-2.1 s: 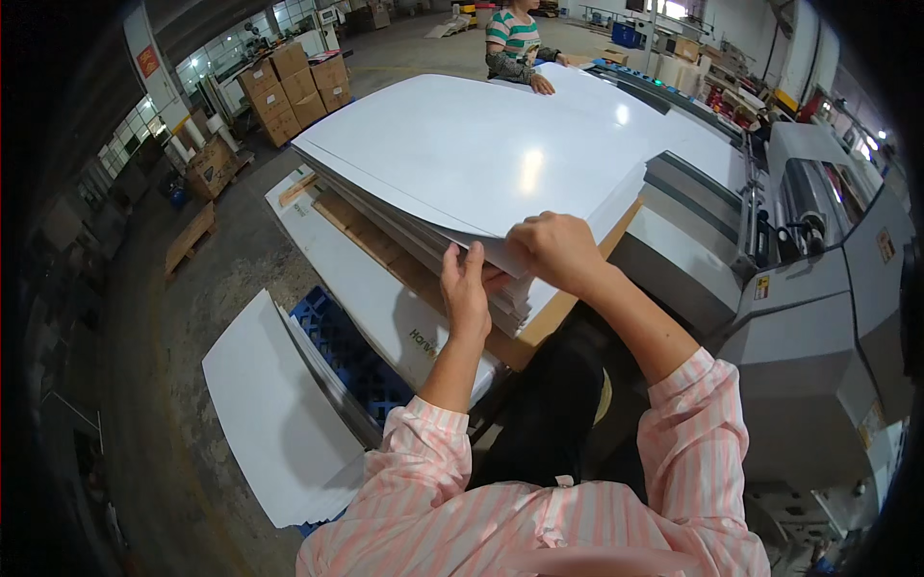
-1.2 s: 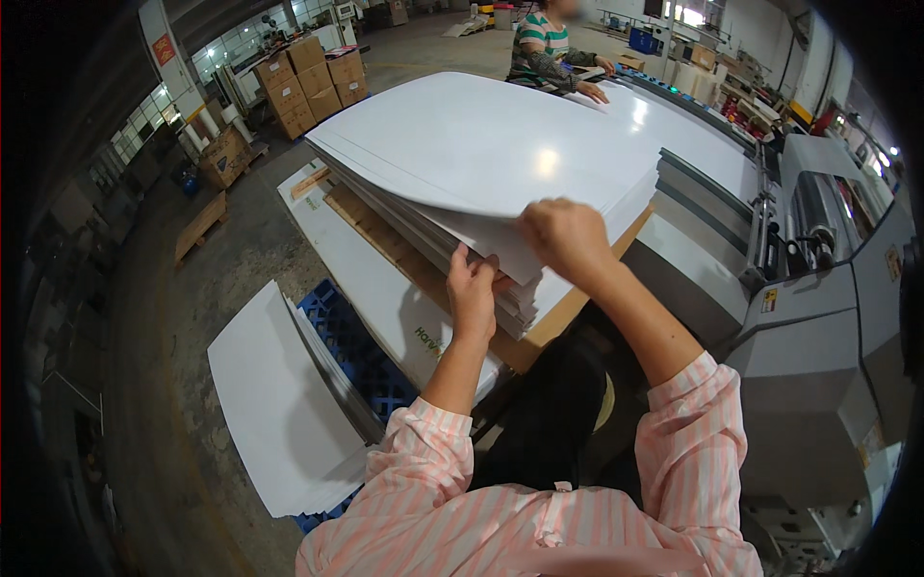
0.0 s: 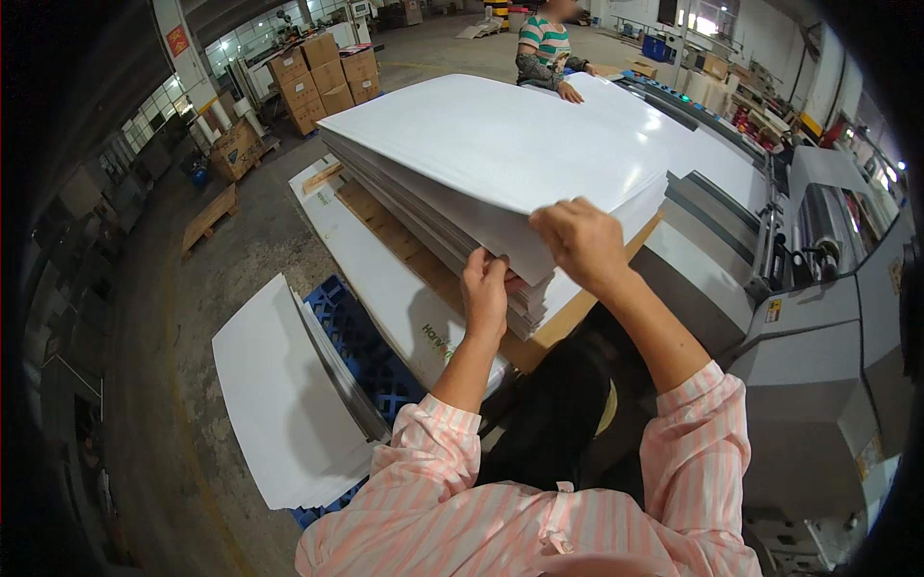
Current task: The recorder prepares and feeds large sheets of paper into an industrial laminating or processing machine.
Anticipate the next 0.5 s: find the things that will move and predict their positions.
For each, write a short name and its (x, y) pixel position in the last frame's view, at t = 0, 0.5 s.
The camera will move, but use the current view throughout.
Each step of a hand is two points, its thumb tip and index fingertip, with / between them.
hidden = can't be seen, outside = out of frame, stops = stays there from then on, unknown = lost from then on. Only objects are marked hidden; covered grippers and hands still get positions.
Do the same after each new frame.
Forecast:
bunch of large glossy white paper sheets: (491, 143) (527, 177)
left hand: (504, 259)/(505, 249) (483, 255)/(477, 260)
right hand: (542, 220)/(543, 219) (518, 265)/(521, 261)

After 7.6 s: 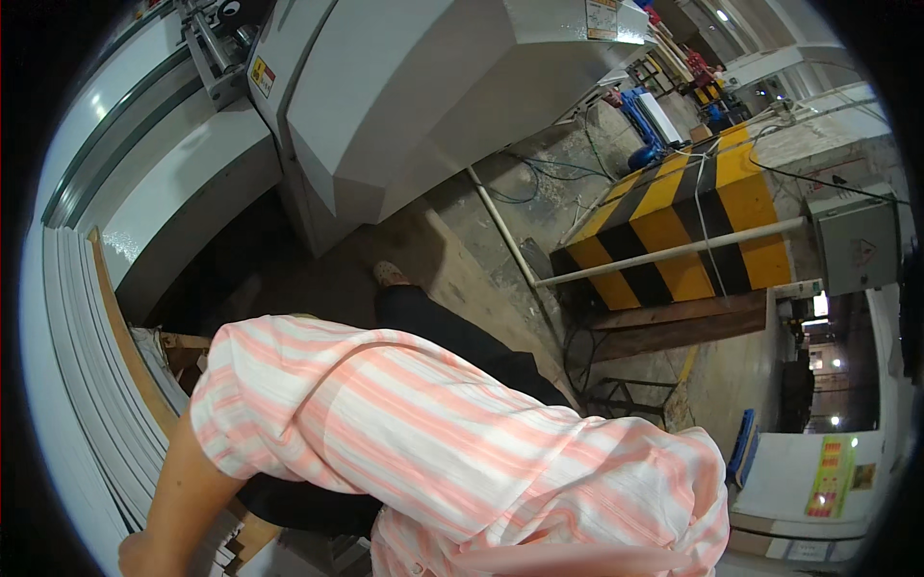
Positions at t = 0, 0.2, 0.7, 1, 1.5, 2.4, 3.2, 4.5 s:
left hand: outside outside outside outside outside (171, 569)/(178, 565) (128, 514)/(137, 512) unknown

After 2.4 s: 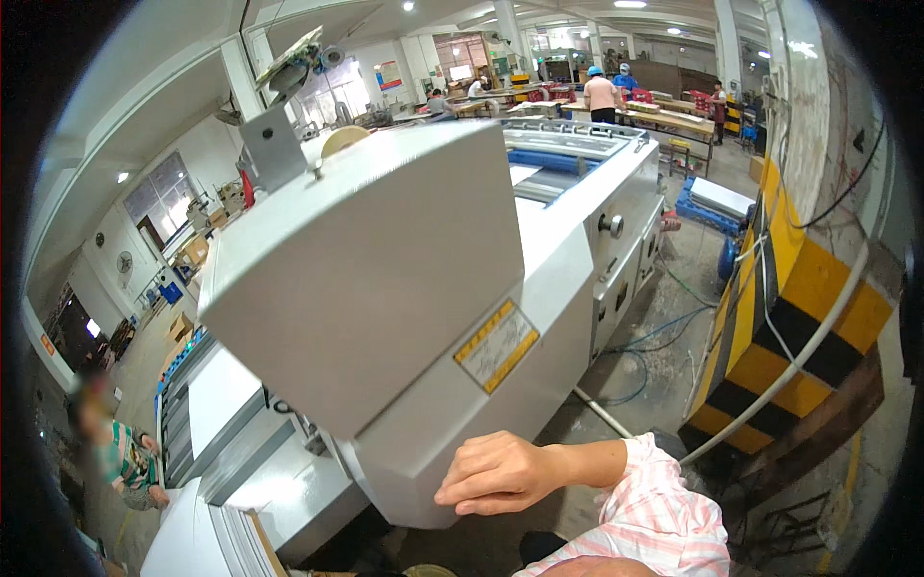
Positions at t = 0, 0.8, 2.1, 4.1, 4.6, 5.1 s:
right hand: (463, 509)/(445, 499) (434, 212)/(433, 167) (435, 207)/(434, 172) (442, 204)/(442, 165) (458, 177)/(459, 153) (455, 169)/(456, 148)

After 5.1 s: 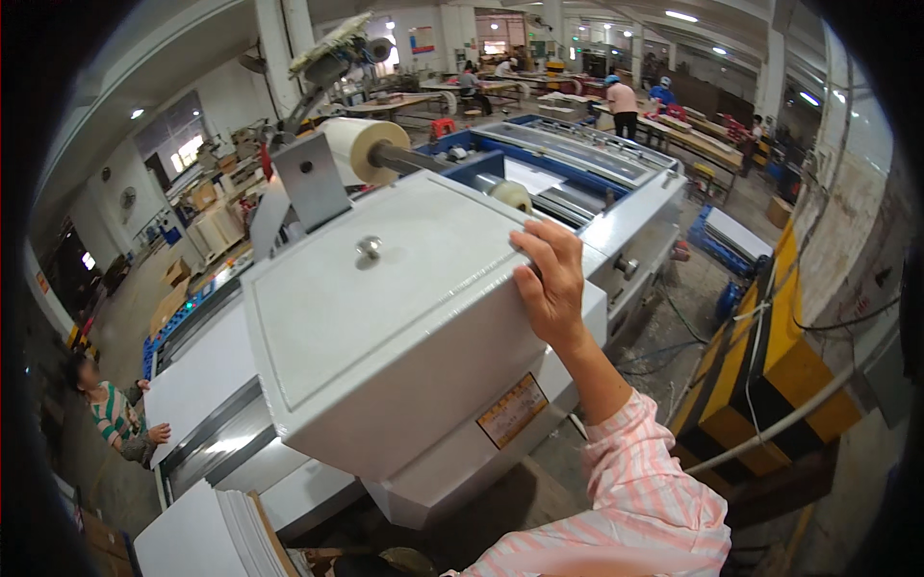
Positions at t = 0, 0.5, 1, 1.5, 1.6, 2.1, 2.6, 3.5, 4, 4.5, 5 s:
bunch of large glossy white paper sheets: (188, 541) (188, 541) outside outside outside outside outside outside outside outside outside
right hand: (517, 267)/(520, 238) (534, 252)/(529, 232) (535, 252)/(525, 236) outside/(355, 570) outside outside outside outside outside outside outside

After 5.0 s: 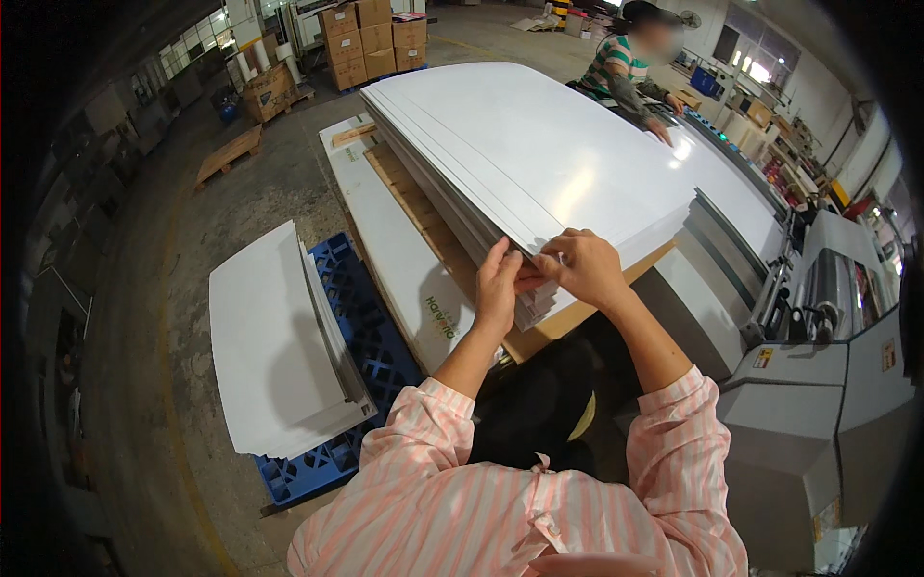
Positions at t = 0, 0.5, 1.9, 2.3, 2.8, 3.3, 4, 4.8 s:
bunch of large glossy white paper sheets: (531, 156) (522, 145) (526, 152) (535, 152) (530, 125) (537, 148) (543, 151) (546, 154)
left hand: (516, 252)/(511, 240) (528, 245)/(503, 229) (512, 249)/(498, 236) (522, 252)/(511, 237) (533, 247)/(530, 247) (533, 252)/(541, 254) (531, 260)/(519, 244) (532, 293)/(534, 269)
right hand: (540, 260)/(550, 258) (556, 241)/(559, 221) (554, 254)/(552, 245) (546, 254)/(555, 259) (586, 185)/(569, 199) (551, 258)/(546, 242) (551, 253)/(548, 239) (560, 250)/(554, 235)

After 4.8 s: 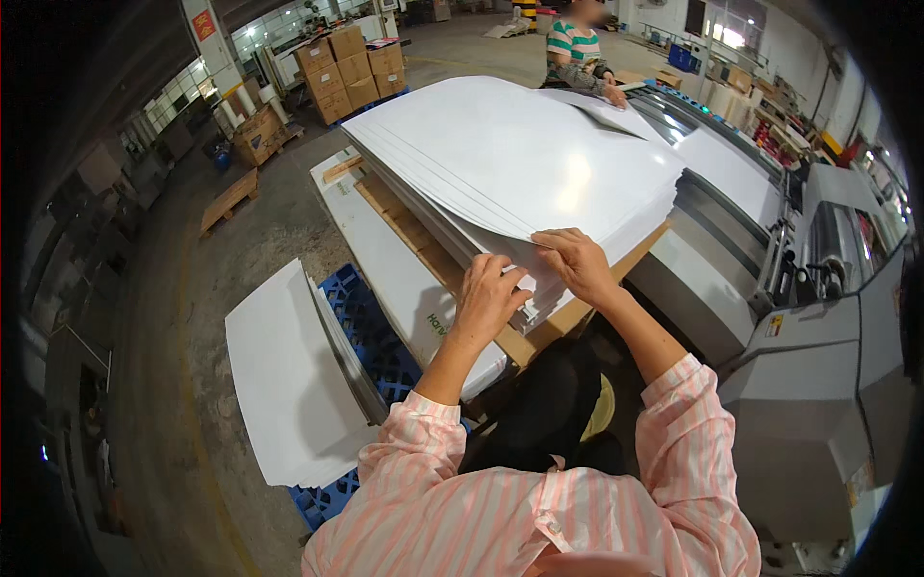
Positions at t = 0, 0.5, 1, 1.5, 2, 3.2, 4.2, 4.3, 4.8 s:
bunch of large glossy white paper sheets: (517, 159) (510, 156) (510, 152) (503, 152) (501, 131) (505, 157) (503, 131) (507, 133) (503, 154)
left hand: (526, 295)/(524, 271) (533, 273)/(510, 240) (505, 249)/(504, 243) (500, 246)/(489, 242) (516, 253)/(518, 254) (505, 259)/(504, 240) (505, 257)/(473, 240) (504, 254)/(474, 242) (518, 262)/(523, 270)
right hand: (546, 249)/(538, 235) (534, 246)/(539, 240) (526, 239)/(540, 244) (545, 242)/(544, 232) (553, 180)/(552, 194) (542, 248)/(533, 236) (561, 171)/(546, 190) (552, 197)/(550, 204) (551, 259)/(526, 243)

